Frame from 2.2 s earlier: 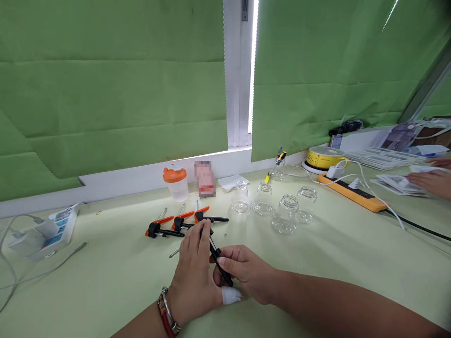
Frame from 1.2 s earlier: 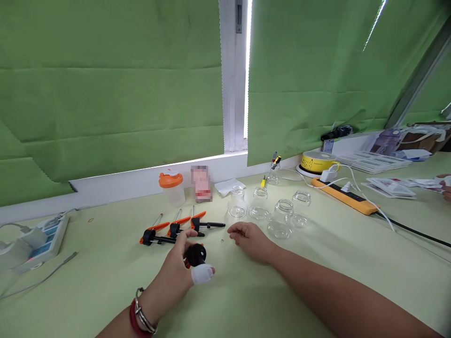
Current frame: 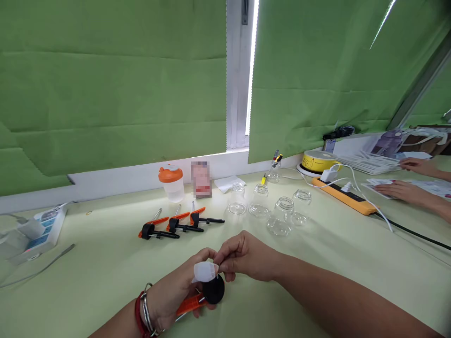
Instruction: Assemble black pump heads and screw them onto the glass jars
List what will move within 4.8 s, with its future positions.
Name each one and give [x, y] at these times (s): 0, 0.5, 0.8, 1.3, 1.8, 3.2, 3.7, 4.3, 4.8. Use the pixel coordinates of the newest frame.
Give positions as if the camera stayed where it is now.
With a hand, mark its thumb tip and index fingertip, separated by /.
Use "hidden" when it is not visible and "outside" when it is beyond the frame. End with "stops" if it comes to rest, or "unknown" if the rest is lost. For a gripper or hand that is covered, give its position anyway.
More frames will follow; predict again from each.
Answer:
left hand: [217, 267]/[223, 268] [222, 273]/[226, 272] [222, 277]/[226, 272] [221, 278]/[227, 270] [218, 267]/[225, 271] [216, 266]/[223, 270] [216, 267]/[224, 270] [216, 264]/[221, 272] [216, 263]/[223, 273]
right hand: [220, 270]/[215, 267] [219, 290]/[217, 282] [219, 295]/[219, 284] [217, 299]/[217, 286] [217, 300]/[214, 279] [216, 300]/[226, 279] [217, 302]/[225, 277] stops

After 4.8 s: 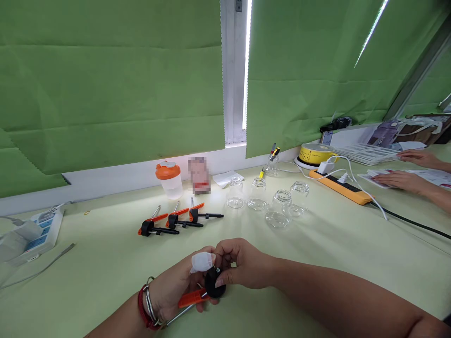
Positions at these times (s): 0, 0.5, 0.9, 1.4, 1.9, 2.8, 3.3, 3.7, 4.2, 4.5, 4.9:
black pump head with orange trigger: [212, 285] [212, 288] [212, 289] [211, 289] [208, 289] [207, 275] [211, 246] [207, 248] [212, 219] [210, 203] [207, 212]
left hand: [215, 256]/[223, 266] [217, 262]/[221, 267] [219, 264]/[222, 267] [217, 265]/[222, 268] [218, 272]/[222, 263] [213, 257]/[219, 265] [219, 275]/[217, 234] [209, 239]/[201, 226] [189, 223]/[188, 208] [189, 215]/[190, 201] [188, 222]/[189, 204]
right hand: [215, 291]/[221, 270] [216, 293]/[220, 273] [218, 291]/[219, 276] [218, 290]/[218, 275] [218, 287]/[217, 277] [216, 278]/[214, 262] [215, 261]/[215, 292] [225, 266]/[223, 267] [228, 230]/[229, 233] [228, 213]/[225, 213] [229, 217]/[226, 217]

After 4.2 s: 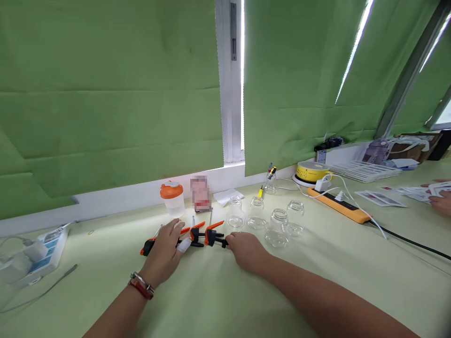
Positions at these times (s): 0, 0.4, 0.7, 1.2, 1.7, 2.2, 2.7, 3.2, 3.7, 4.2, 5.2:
black pump head with orange trigger: [213, 238] [212, 221] [208, 231] [207, 227] [214, 234] [227, 282] [227, 282] [227, 282] [227, 282] [230, 277] [184, 332]
black pump head with orange trigger: [149, 247] [148, 245] [147, 244] hidden hidden hidden hidden hidden [141, 292] stops
black pump head with orange trigger: [178, 239] [178, 240] [178, 241] [174, 241] [177, 253] [174, 293] stops
black pump head with orange trigger: [195, 236] [195, 234] [193, 233] [194, 232] [195, 248] [213, 289] stops
clear glass jar: [278, 229] [278, 229] [278, 229] [278, 229] [278, 229] [278, 229] [278, 229] [278, 229] [280, 228] [267, 228] [253, 238]
left hand: [191, 241]/[190, 226] [192, 233]/[192, 219] [190, 240]/[191, 222] [180, 250]/[179, 224] [186, 262]/[184, 240] [183, 307]/[182, 272] [183, 294]/[183, 266] [182, 294]/[179, 260] [216, 274]/[220, 248] [219, 270]/[219, 263] [198, 288]/[189, 260]
right hand: [229, 249]/[230, 252] [229, 231]/[227, 231] [230, 235]/[228, 236] [196, 242]/[197, 223] [195, 265]/[191, 239] [196, 313]/[190, 271] [194, 302]/[190, 262] [233, 247]/[236, 220] [273, 230]/[287, 210] [267, 245]/[273, 222] [269, 220]/[264, 223]

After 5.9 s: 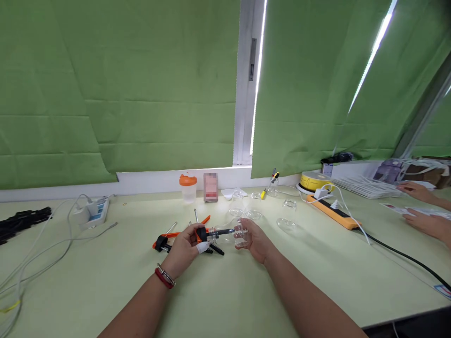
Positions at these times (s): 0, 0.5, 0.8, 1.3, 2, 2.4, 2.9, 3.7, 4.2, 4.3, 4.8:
right hand: [241, 219]/[239, 223] [239, 221]/[237, 224] [238, 222]/[237, 223] [237, 222]/[236, 226] [239, 221]/[231, 227] [236, 232]/[231, 222] [241, 221]/[231, 228] [241, 222]/[231, 234] [239, 225]/[230, 232] [240, 223]/[231, 237] [238, 227]/[232, 225]

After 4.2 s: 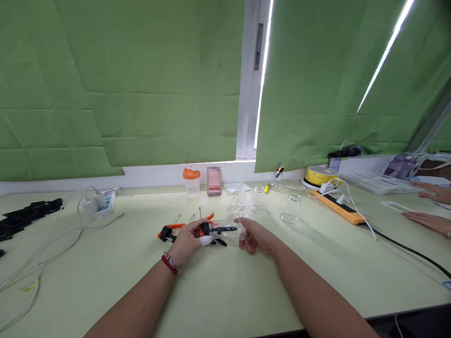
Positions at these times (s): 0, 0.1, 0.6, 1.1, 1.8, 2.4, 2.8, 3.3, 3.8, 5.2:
right hand: [242, 217]/[233, 224] [243, 215]/[234, 229] [241, 219]/[235, 217] [244, 215]/[234, 225] [243, 216]/[235, 228] [242, 219]/[234, 223] [241, 222]/[235, 214] [242, 216]/[235, 224] [241, 227]/[235, 212] [243, 215]/[234, 227]

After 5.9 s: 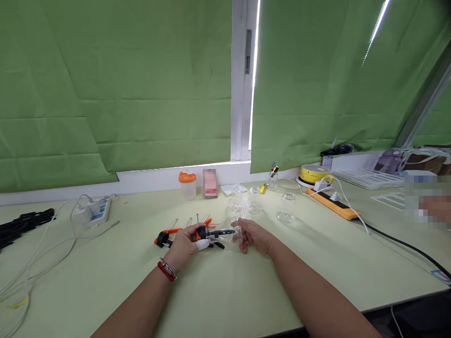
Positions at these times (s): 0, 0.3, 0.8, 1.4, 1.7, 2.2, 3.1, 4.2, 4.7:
black pump head with orange trigger: [202, 232] [202, 232] [202, 232] [200, 230] [201, 233] [200, 231] [201, 232] [199, 220] [156, 206]
clear glass jar: [226, 233] [227, 233] [226, 233] [224, 230] [226, 234] [225, 230] [225, 232] [222, 227] [178, 217]
left hand: [212, 243]/[210, 225] [212, 243]/[210, 225] [211, 243]/[209, 226] [209, 240]/[207, 224] [211, 244]/[209, 225] [210, 241]/[207, 225] [211, 243]/[209, 225] [207, 230]/[197, 211] [177, 214]/[169, 207]
right hand: [238, 218]/[233, 227] [239, 217]/[232, 231] [236, 222]/[230, 221] [237, 228]/[232, 214] [235, 224]/[231, 226] [237, 228]/[232, 217] [236, 218]/[233, 227] [236, 217]/[228, 231] [226, 227]/[218, 230]

